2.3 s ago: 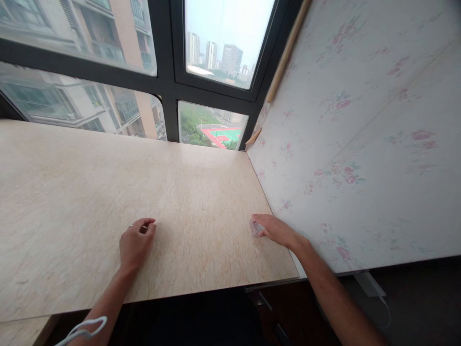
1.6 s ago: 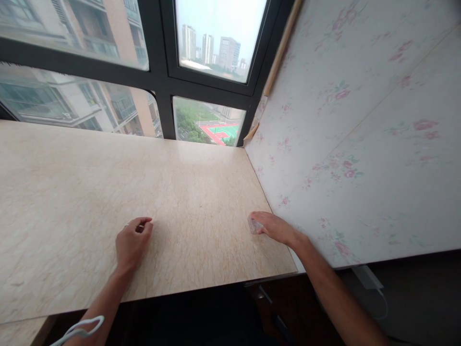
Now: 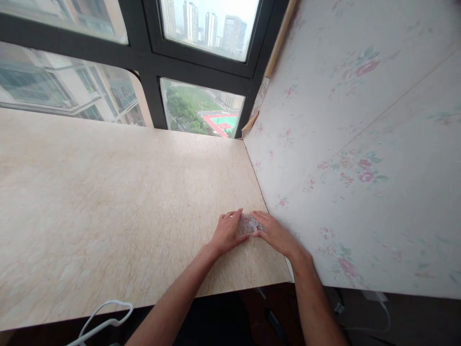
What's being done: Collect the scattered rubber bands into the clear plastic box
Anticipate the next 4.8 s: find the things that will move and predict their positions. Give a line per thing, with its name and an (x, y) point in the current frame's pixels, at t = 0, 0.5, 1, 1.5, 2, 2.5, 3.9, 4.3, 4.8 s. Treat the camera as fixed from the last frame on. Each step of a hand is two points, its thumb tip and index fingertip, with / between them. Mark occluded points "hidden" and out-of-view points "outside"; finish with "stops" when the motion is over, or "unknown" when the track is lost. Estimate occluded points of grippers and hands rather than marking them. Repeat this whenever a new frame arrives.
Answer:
left hand: (249, 235)/(244, 210) (250, 235)/(246, 212) (251, 235)/(249, 216) (250, 235)/(251, 218) (251, 235)/(248, 216) (246, 239)/(241, 211) (213, 241)/(216, 239) stops
right hand: (253, 231)/(246, 213) (254, 231)/(244, 216) (254, 232)/(244, 219) (256, 233)/(248, 212) (251, 235)/(246, 216) (248, 250)/(249, 264) (251, 247)/(258, 261) (250, 245)/(258, 258) (253, 243)/(263, 257)

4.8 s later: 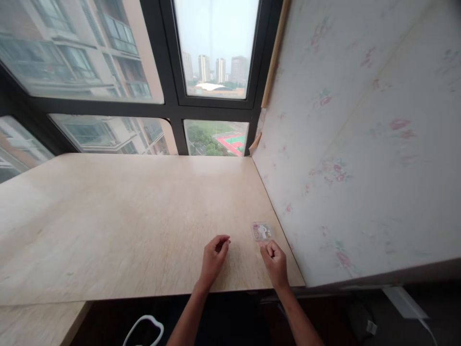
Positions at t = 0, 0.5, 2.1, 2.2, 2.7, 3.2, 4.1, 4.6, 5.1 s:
clear plastic box: (262, 232) (262, 232) (177, 234) (173, 235) (143, 245) (76, 235) (136, 217) (237, 231) (249, 233)
clear lid with white label: (263, 230) (263, 230) (178, 233) (174, 233) (155, 225) (205, 232) (246, 231) (273, 230) (261, 208)
bunch of colored rubber bands: hidden hidden hidden hidden (150, 245) (132, 239) (105, 229) stops
left hand: (227, 241)/(230, 240) (228, 240)/(231, 239) (168, 236)/(174, 225) (165, 238)/(172, 227) (118, 249)/(141, 230) (79, 225)/(87, 226) (146, 216)/(130, 201) (236, 237)/(233, 218) (249, 244)/(248, 222)
right hand: (262, 244)/(273, 257) (267, 230)/(273, 235) unknown

